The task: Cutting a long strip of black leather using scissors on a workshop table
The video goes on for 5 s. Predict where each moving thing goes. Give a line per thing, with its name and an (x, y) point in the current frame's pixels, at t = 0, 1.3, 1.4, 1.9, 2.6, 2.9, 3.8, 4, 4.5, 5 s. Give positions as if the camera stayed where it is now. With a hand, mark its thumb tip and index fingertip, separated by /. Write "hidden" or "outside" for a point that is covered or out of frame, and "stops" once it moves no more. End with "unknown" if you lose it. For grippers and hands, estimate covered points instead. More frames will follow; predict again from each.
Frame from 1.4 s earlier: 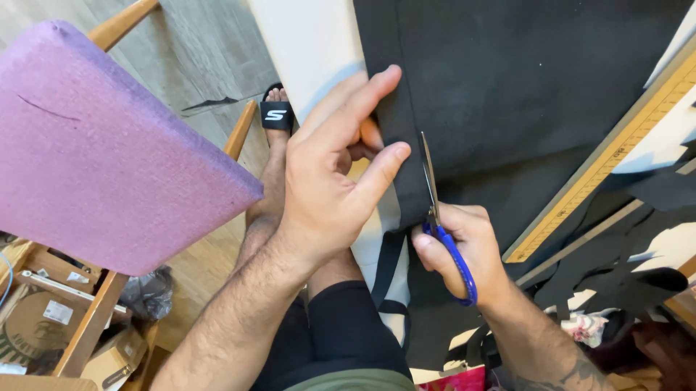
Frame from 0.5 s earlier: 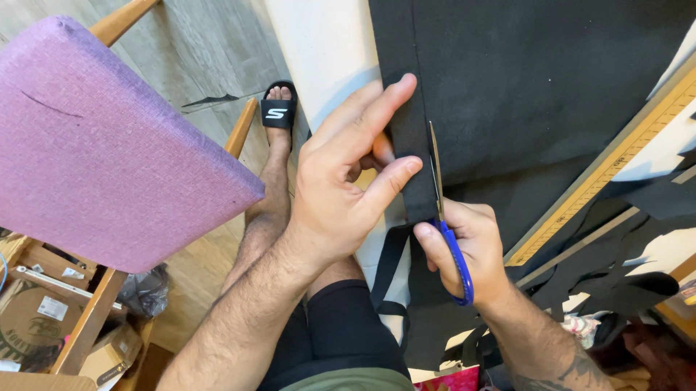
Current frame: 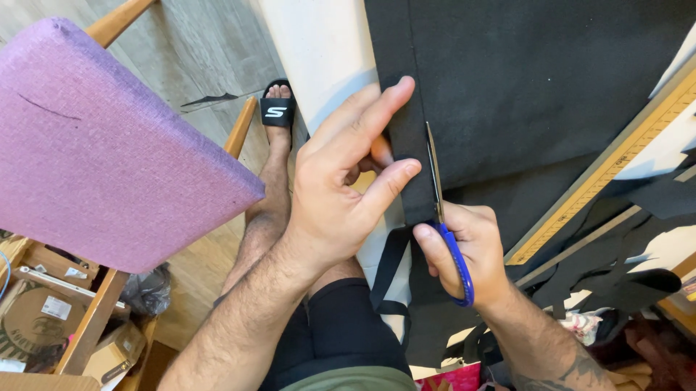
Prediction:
blue-handled scissors: (439, 217) (442, 209) (442, 209) (443, 198) (442, 198) (441, 193) (444, 178) (442, 170) (441, 162) (437, 166)
large black leather sheet: (503, 119) (510, 104) (511, 104) (508, 104) (509, 99) (506, 91) (510, 69) (507, 65) stops
left hand: (416, 160)/(406, 89) (415, 137)/(394, 56) (415, 138)/(394, 57) (413, 141)/(395, 56) (415, 151)/(388, 50) (412, 151)/(388, 48) (402, 100)/outside (402, 101)/outside (399, 106)/outside (402, 112)/outside
right hand: (418, 226)/(431, 257) (419, 220)/(429, 247) (419, 221)/(430, 248) (422, 217)/(434, 246) (420, 215)/(442, 253) (418, 205)/(438, 247) (419, 207)/(433, 231) (420, 201)/(432, 227) (424, 192)/(424, 221) (413, 191)/(409, 199)

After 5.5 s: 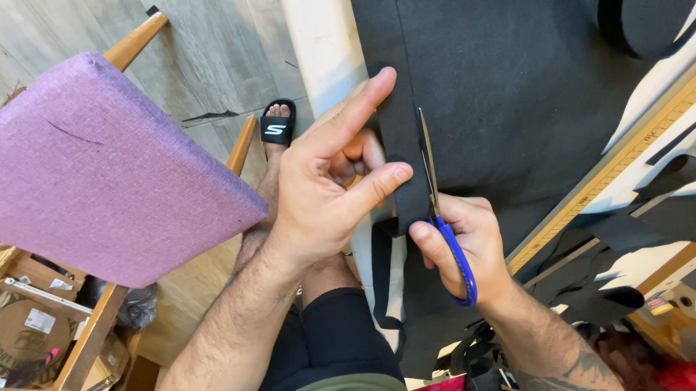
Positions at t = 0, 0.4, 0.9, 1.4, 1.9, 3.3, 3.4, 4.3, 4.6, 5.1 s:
blue-handled scissors: (435, 211) (434, 212) (436, 207) (443, 196) (437, 194) (441, 172) (439, 171) (436, 173) (435, 167) (434, 158)
large black leather sheet: (487, 139) (484, 138) (488, 135) (496, 130) (491, 124) (494, 107) (491, 105) (491, 106) (489, 104) (488, 99)
left hand: (410, 168)/(386, 80) (409, 170)/(384, 80) (411, 141)/(392, 66) (413, 125)/(391, 23) (410, 133)/(389, 28) (396, 90)/outside (396, 91)/outside (398, 97)/outside (396, 101)/outside (398, 109)/outside
right hand: (414, 225)/(425, 251) (413, 224)/(425, 253) (415, 220)/(429, 258) (425, 221)/(429, 243) (416, 210)/(412, 222) (422, 202)/(397, 186) (421, 200)/(398, 187) (409, 183)/(429, 220) (410, 186)/(399, 195) (406, 172)/(387, 160)

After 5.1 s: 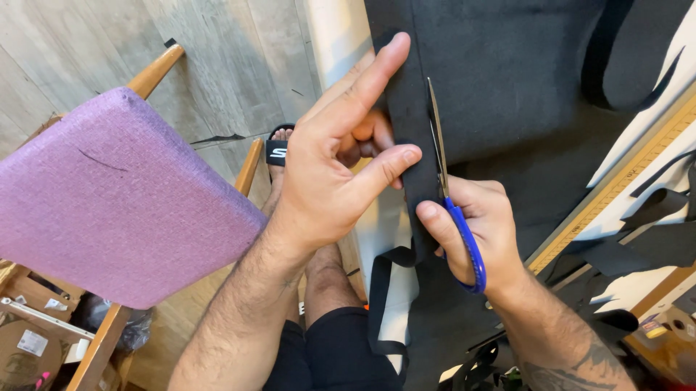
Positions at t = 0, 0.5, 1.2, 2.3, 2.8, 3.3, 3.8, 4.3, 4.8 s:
blue-handled scissors: (446, 192) (446, 193) (445, 180) (438, 175) (425, 161) (424, 177) (457, 162) (481, 129) (479, 127)
large black leather sheet: (495, 147) (496, 138) (495, 125) (531, 130) (501, 106) (521, 40) outside outside outside
left hand: (416, 151)/(400, 48) (413, 95)/outside (416, 113)/outside (413, 107)/outside (385, 76)/outside (389, 96)/outside (402, 49)/outside (445, 37)/outside (443, 41)/outside
right hand: (421, 204)/(401, 191) (422, 203)/(430, 226) (424, 199)/(402, 182) (415, 184)/(438, 207) (406, 167)/(421, 190) (405, 193)/(419, 208) (441, 181)/(426, 183) (480, 150)/(467, 180) (470, 143)/(467, 176)

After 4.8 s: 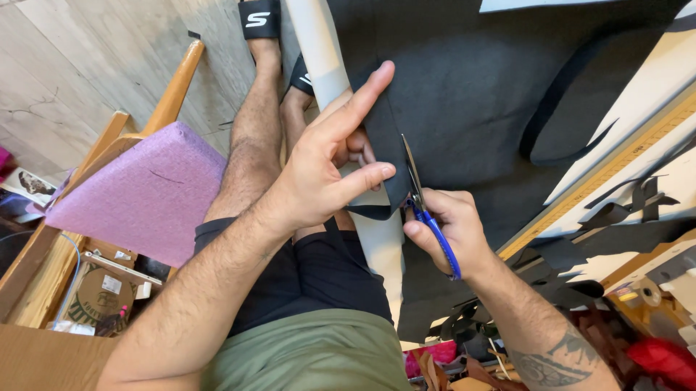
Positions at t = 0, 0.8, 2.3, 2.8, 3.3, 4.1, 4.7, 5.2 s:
blue-handled scissors: (420, 205) (417, 208) (419, 198) (417, 186) (413, 183) (414, 184) (419, 186) (415, 164)
large black leather sheet: (462, 130) (458, 130) (459, 119) (455, 116) (451, 112) (451, 111) (454, 105) (451, 101)
left hand: (395, 168)/(383, 70) (396, 172)/(384, 75) (399, 128)/(383, 53) (399, 138)/(373, 41) (399, 139)/(374, 39) (398, 140)/(377, 42) (393, 109)/(375, 17) (396, 118)/(371, 9)
right hand: (406, 225)/(416, 227) (404, 219)/(401, 220) (403, 210)/(399, 211) (405, 208)/(390, 194) (397, 198)/(391, 192) (396, 195)/(396, 202) (403, 202)/(395, 195) (396, 189)/(407, 197)

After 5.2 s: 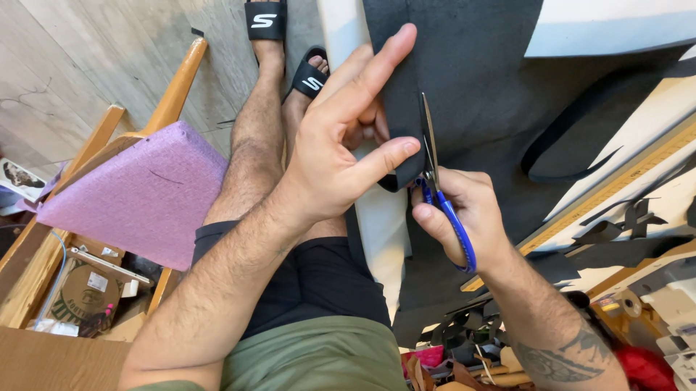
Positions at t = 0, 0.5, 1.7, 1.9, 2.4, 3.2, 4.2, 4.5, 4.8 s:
blue-handled scissors: (434, 184) (433, 187) (437, 173) (437, 172) (438, 175) (439, 174) (437, 160) stops
large black leather sheet: (478, 128) (477, 130) (479, 119) (477, 117) (470, 114) (472, 106) (470, 97) (471, 94) (477, 89)
left hand: (422, 141)/(406, 35) (423, 144)/(405, 37) (427, 122)/outside (425, 122)/outside (425, 128)/(404, 4) (415, 105)/outside (418, 108)/outside (417, 109)/outside (421, 78)/outside
right hand: (417, 209)/(422, 214) (412, 201)/(409, 197) (418, 200)/(425, 209) (417, 199)/(426, 208) (413, 187)/(434, 221) (416, 185)/(409, 190) (410, 171)/(429, 207) stops

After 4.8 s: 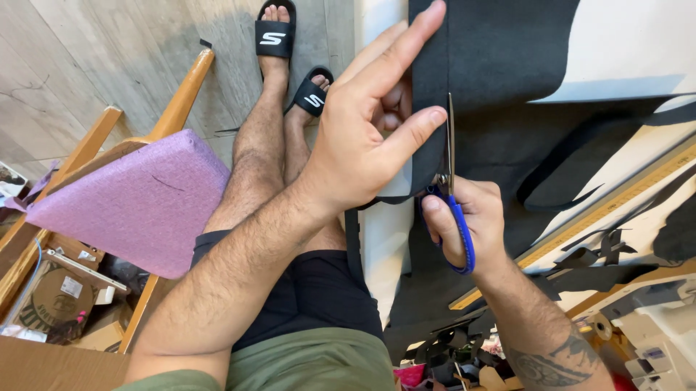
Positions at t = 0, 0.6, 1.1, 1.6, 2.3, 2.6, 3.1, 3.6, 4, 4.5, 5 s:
blue-handled scissors: (449, 187) (448, 173) (448, 176) (448, 169) (448, 160) (448, 160) (459, 158) (464, 149) (462, 151) (459, 161) (462, 144)
large black leather sheet: (492, 130) (490, 124) (489, 124) (492, 119) (494, 113) (495, 110) (520, 81) (527, 77) (527, 79) (527, 77) (522, 71)
left hand: (442, 116)/(435, 16) (441, 121)/(433, 18) (440, 124)/(432, 19) (440, 129)/(428, 18) (441, 131)/(429, 19) (440, 133)/(430, 20) (459, 67)/outside (455, 93)/outside (455, 96)/outside (457, 64)/outside (456, 77)/outside
right hand: (426, 198)/(437, 234) (428, 192)/(427, 210) (424, 186)/(434, 223) (426, 185)/(431, 217) (424, 169)/(432, 210) (424, 168)/(435, 213) (444, 175)/(417, 170) (444, 171)/(436, 188) (439, 165)/(424, 170) (441, 174)/(418, 169) (443, 171)/(440, 190)

